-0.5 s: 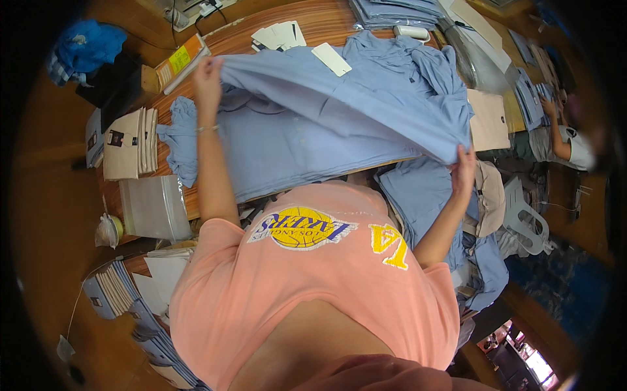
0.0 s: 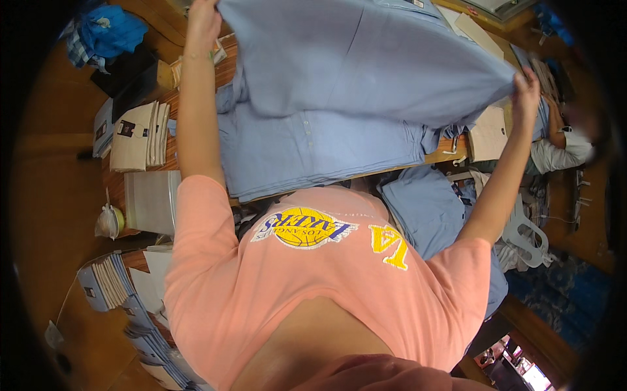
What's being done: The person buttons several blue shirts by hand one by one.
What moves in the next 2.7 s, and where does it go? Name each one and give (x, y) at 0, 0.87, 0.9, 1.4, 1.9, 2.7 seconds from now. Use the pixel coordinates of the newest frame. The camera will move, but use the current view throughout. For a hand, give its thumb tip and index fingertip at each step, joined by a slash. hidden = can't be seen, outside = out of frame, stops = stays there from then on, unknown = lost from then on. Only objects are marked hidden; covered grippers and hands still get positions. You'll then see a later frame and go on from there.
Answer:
light blue button-front shirt: (358, 64) (348, 106) (348, 108) (349, 125) (347, 132) (348, 133)
left hand: outside (244, 142)/(244, 135) (244, 148)/(244, 140) (285, 120)/(285, 113) (348, 103)/(346, 102) (352, 103)/(348, 102)
right hand: (517, 76)/(523, 69) (451, 176)/(457, 170) (451, 180)/(457, 174) (416, 137)/(416, 128) (368, 107)/(369, 103) (363, 105)/(366, 102)

